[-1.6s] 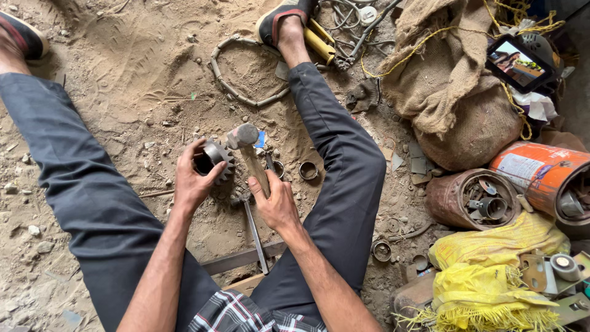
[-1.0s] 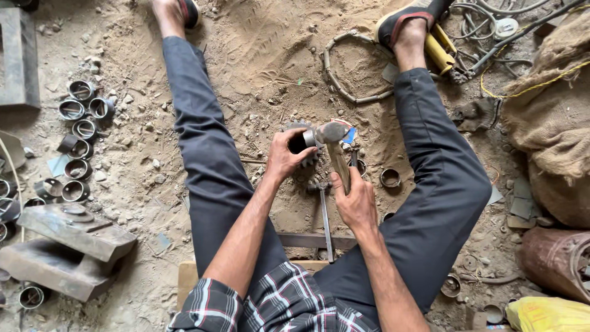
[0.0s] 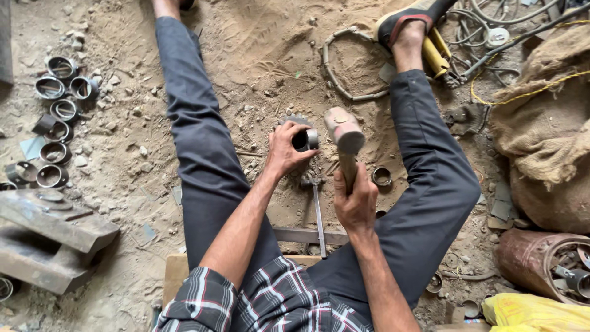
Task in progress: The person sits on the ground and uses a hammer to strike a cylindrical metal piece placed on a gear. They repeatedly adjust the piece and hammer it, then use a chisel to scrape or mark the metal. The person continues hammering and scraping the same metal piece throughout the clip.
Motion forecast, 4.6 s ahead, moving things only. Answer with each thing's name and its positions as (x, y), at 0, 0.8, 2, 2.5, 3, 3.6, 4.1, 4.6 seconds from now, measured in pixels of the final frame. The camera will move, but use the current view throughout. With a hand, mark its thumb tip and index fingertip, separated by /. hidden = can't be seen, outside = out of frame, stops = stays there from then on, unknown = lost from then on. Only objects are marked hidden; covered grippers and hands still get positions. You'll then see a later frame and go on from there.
wooden-handled hammer: (347, 152) (358, 147) (329, 153) (340, 147) (325, 149) stops
short cylindrical metal sleeve: (305, 139) (304, 131) (307, 140) (297, 130) (279, 124) stops
left hand: (317, 156)/(307, 131) (316, 141)/(303, 113) (313, 151)/(304, 131) (308, 140)/(293, 119) (292, 130)/(275, 114) stops
right hand: (337, 172)/(344, 176) (351, 167)/(347, 175) (327, 170)/(333, 173) (337, 167)/(337, 176) (327, 170)/(337, 178) stops

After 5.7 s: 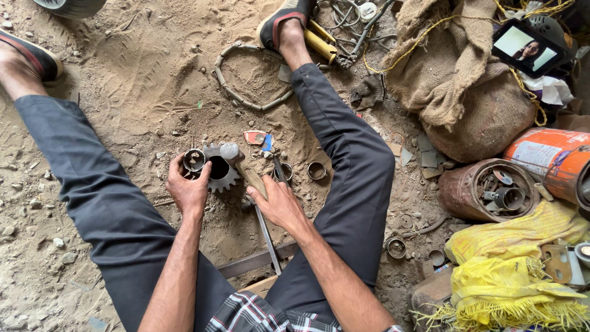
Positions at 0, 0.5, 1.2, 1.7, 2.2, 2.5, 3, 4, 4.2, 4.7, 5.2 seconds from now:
wooden-handled hammer: (243, 168) (243, 168) (251, 171) (259, 169) (255, 167) (261, 166) (260, 161) (241, 170) (241, 168) (251, 165) (240, 172)
short cylindrical metal sleeve: (195, 160) (194, 161) (214, 158) (225, 166) (227, 166) (228, 163) (228, 162) (222, 165) (222, 165) stops
left hand: (208, 164)/(185, 156) (207, 165)/(184, 157) (223, 166)/(200, 144) (235, 173)/(216, 150) (241, 173)/(227, 153) (243, 171)/(228, 151) (244, 172)/(226, 151) (237, 176)/(212, 144) (234, 176)/(210, 144) (236, 175)/(220, 152) (235, 177)/(217, 155)
right hand: (250, 188)/(264, 194) (250, 189)/(264, 196) (256, 192)/(270, 194) (263, 185)/(274, 193) (260, 186)/(267, 189) (264, 185)/(271, 190) (262, 182)/(270, 186) (244, 188)/(258, 183) (248, 188)/(260, 188) (254, 184)/(266, 192) (245, 190)/(257, 197)

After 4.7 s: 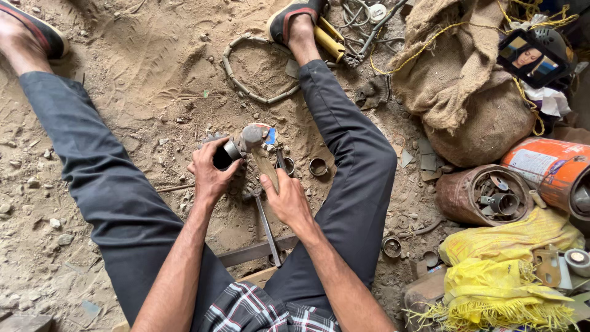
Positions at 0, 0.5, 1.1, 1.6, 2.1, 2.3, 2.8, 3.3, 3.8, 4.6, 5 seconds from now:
wooden-handled hammer: (260, 155) (249, 161) (251, 163) (251, 162) (253, 161) (254, 162) (243, 168) (250, 164) (276, 156) (246, 165) (253, 161)
short cylindrical metal sleeve: (227, 155) (224, 157) (225, 158) (227, 156) (227, 157) (228, 156) (226, 161) (227, 156) (243, 155) (228, 159) (228, 156)
left hand: (242, 165)/(228, 140) (241, 167)/(224, 143) (242, 166)/(228, 141) (240, 168)/(222, 135) (239, 167)/(227, 141) (238, 165)/(228, 141) (241, 165)/(228, 142) (244, 167)/(229, 142) (253, 168)/(244, 144) (241, 168)/(228, 142) (241, 167)/(227, 143)
right hand: (262, 174)/(272, 183) (254, 180)/(264, 187) (257, 182)/(267, 187) (255, 183)/(266, 184) (259, 181)/(268, 183) (257, 183)/(267, 186) (248, 186)/(262, 186) (258, 184)/(266, 183) (278, 176)/(282, 185) (253, 186)/(262, 182) (258, 180)/(268, 185)

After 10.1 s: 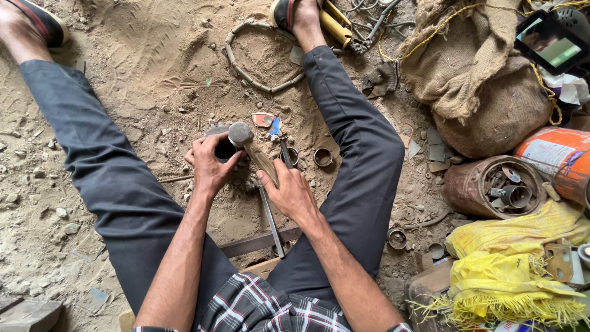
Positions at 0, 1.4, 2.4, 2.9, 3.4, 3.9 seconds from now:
wooden-handled hammer: (252, 151) (256, 154) (259, 142) (259, 144) (260, 148) (268, 142)
left hand: (243, 156)/(229, 135) (248, 158)/(229, 131) (236, 149)/(233, 147) (238, 149)/(229, 143) (243, 155)/(230, 133) (245, 156)/(231, 132)
right hand: (260, 172)/(271, 175) (261, 173)/(273, 179) (266, 162)/(276, 175) (265, 164)/(275, 175) (263, 167)/(270, 175) (270, 163)/(274, 169)

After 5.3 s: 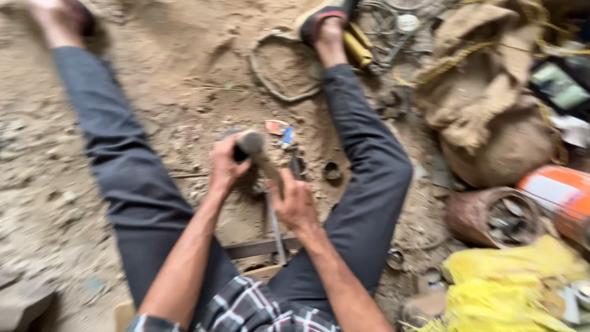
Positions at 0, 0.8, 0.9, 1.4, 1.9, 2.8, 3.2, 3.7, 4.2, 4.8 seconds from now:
wooden-handled hammer: (261, 160) (264, 159) (263, 159) (266, 160) (265, 158) (266, 155) (274, 154) (267, 154) stops
left hand: (251, 156)/(245, 134) (253, 162)/(243, 138) (253, 162)/(243, 137) (252, 162)/(242, 136) (254, 160)/(245, 135) (259, 162)/(244, 139) (260, 161)/(246, 142) (255, 159)/(242, 142) stops

